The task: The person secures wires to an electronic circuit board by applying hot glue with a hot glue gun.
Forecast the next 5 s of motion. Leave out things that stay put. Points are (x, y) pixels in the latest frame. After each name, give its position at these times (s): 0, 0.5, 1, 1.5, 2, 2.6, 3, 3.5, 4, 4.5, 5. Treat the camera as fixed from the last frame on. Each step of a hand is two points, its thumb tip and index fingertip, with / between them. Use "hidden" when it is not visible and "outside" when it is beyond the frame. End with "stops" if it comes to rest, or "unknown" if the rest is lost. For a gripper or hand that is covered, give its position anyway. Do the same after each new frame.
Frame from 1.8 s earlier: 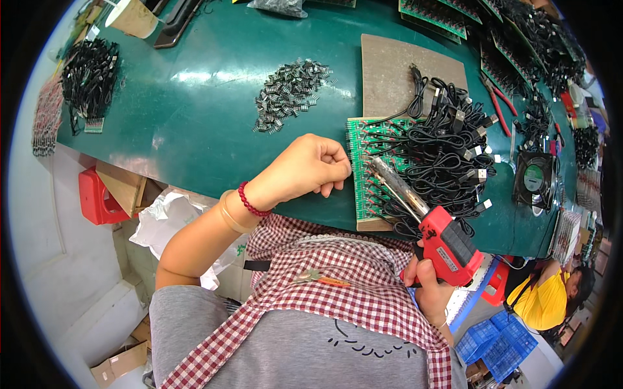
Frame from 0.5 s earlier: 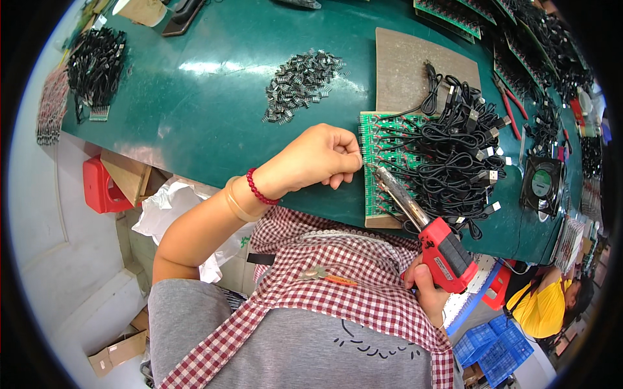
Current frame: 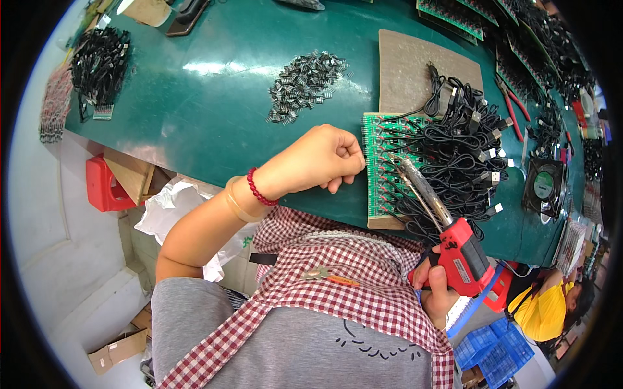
red soldering gun: (457, 238) (468, 238) (479, 216) (444, 201) (467, 226) (442, 241) (439, 243) (440, 240) (441, 245) (446, 245) (460, 243)
small metal-pinned component: hidden hidden hidden (393, 243) (361, 172) (367, 171) (367, 170) (367, 170) (367, 170) (367, 170) hidden
left hand: (363, 164)/(355, 168) (329, 95)/(323, 90) (365, 149)/(360, 153) (386, 242)/(381, 239) (357, 170)/(353, 176) (361, 173)/(357, 177) stops
right hand: (438, 268)/(437, 247) (448, 267)/(447, 244) (431, 253)/(449, 224) (394, 252)/(413, 215) (439, 262)/(444, 236) (421, 272)/(425, 251) (414, 272)/(418, 261) (419, 269)/(422, 255) (419, 274)/(417, 272) (421, 273)/(426, 257) (439, 271)/(440, 253)

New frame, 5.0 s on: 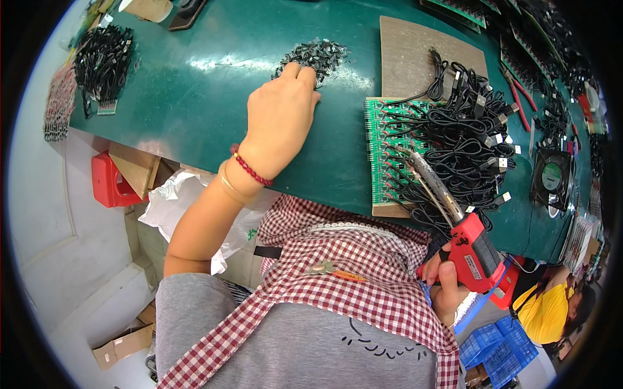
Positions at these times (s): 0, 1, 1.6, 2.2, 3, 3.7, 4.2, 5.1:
red soldering gun: (467, 233) (449, 197) (465, 208) (446, 240) stops
small metal-pinned component: hidden (399, 241) (374, 194) (371, 169) stops
left hand: (317, 95)/(311, 89) (394, 239)/(393, 233) (372, 194)/(369, 195) (365, 168)/(362, 175) stops
right hand: (446, 263)/(447, 244) (408, 242)/(412, 237) (422, 247)/(437, 216) (420, 271)/(423, 260) (420, 272)/(421, 267) stops

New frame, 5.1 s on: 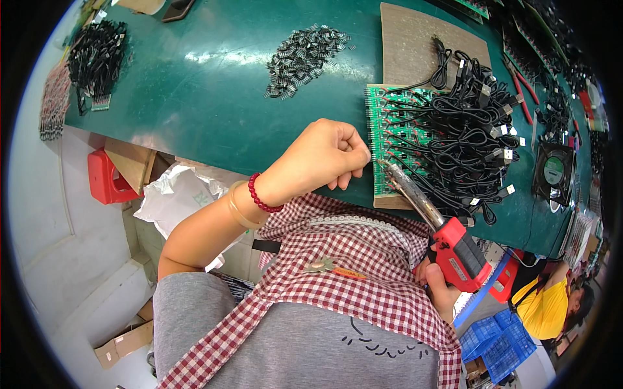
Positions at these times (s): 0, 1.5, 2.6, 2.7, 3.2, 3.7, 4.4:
red soldering gun: (451, 236) (459, 218) (562, 253) (564, 267) (459, 211) (461, 202) (447, 240)
small metal-pinned component: hidden hidden hidden hidden (412, 243) (387, 210) (372, 169)
left hand: (366, 157)/(361, 162) (293, 91)/(289, 83) (327, 131)/(326, 132) (338, 158)/(336, 158) (410, 243)/(409, 238) (380, 207)/(377, 210) (369, 169)/(362, 175)
right hand: (425, 268)/(425, 263) (434, 249)/(440, 227) (554, 248)/(550, 249) (553, 259)/(554, 256) (412, 250)/(425, 232) (412, 240)/(427, 213) (419, 268)/(422, 260)

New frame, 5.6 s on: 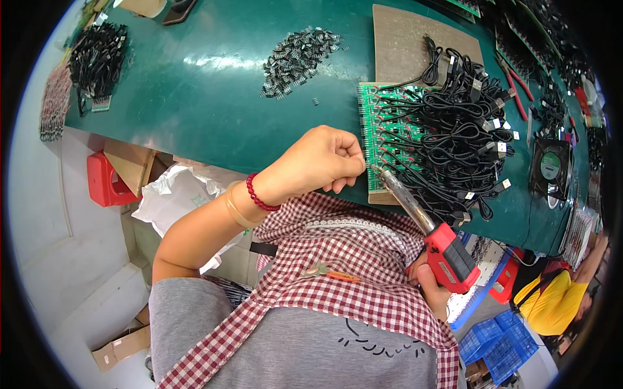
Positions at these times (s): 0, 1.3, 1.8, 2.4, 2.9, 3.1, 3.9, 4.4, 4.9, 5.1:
red soldering gun: (442, 241) (455, 242) (485, 236) (447, 197) (460, 203) (463, 233) (442, 244) (446, 246) (442, 251) (452, 251)
small metal-pinned component: hidden hidden hidden (395, 238) (379, 207) (368, 178) stops
left hand: (363, 167)/(357, 173) (362, 169)/(355, 175) (326, 103)/(319, 103) (388, 239)/(387, 231) (373, 208)/(372, 209) (364, 177)/(358, 183) stops
right hand: (415, 269)/(415, 269) (430, 268)/(437, 246) (450, 271)/(460, 235) (397, 246)/(415, 211) (417, 239)/(431, 208) (436, 264)/(443, 236) (417, 272)/(417, 270) (420, 273)/(421, 266) (415, 276)/(415, 273) (424, 277)/(431, 259)

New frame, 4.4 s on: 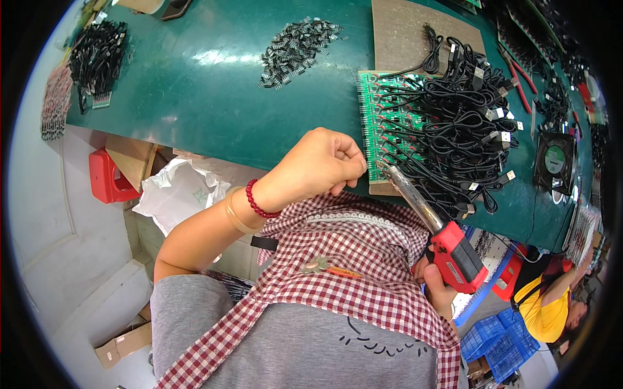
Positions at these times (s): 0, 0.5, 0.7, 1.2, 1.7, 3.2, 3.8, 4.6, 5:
red soldering gun: (450, 240) (445, 245) (456, 245) (473, 241) (498, 234) (457, 247) (444, 248) stops
left hand: (364, 166)/(359, 172) (365, 165)/(359, 172) (365, 166)/(360, 172) (301, 85)/(297, 75) (296, 83)/(294, 83) (364, 172)/(359, 182) stops
right hand: (423, 268)/(424, 261) (417, 271)/(418, 268) (426, 272)/(434, 254) (445, 269)/(449, 241) (466, 260)/(470, 226) (430, 276)/(440, 248) (417, 274)/(420, 271) (419, 274)/(421, 270) (421, 274)/(431, 250)

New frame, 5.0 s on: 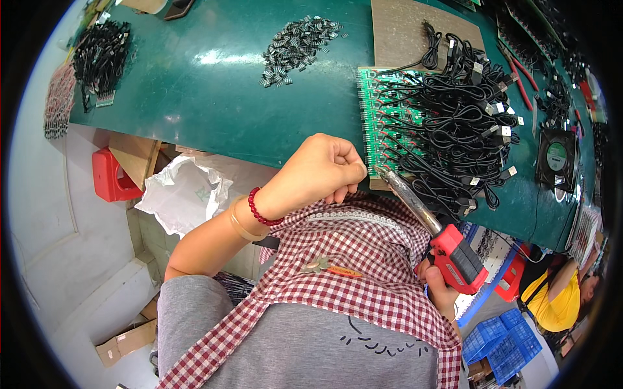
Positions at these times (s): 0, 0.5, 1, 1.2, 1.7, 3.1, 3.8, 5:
red soldering gun: (449, 243) (451, 245) (448, 246) (452, 246) (452, 247) (448, 244) (517, 262) (490, 259)
left hand: (363, 171)/(357, 177) (365, 172)/(358, 178) (364, 172)/(358, 177) (364, 171)/(358, 177) (356, 167)/(348, 176) (354, 168)/(347, 176) (351, 158)/(348, 165) (306, 124)/(308, 121)
right hand: (423, 271)/(433, 248) (426, 273)/(435, 248) (423, 271)/(424, 269) (427, 273)/(427, 270) (427, 274)/(437, 251) (422, 272)/(425, 267) (494, 286)/(498, 255) (467, 289)/(472, 261)

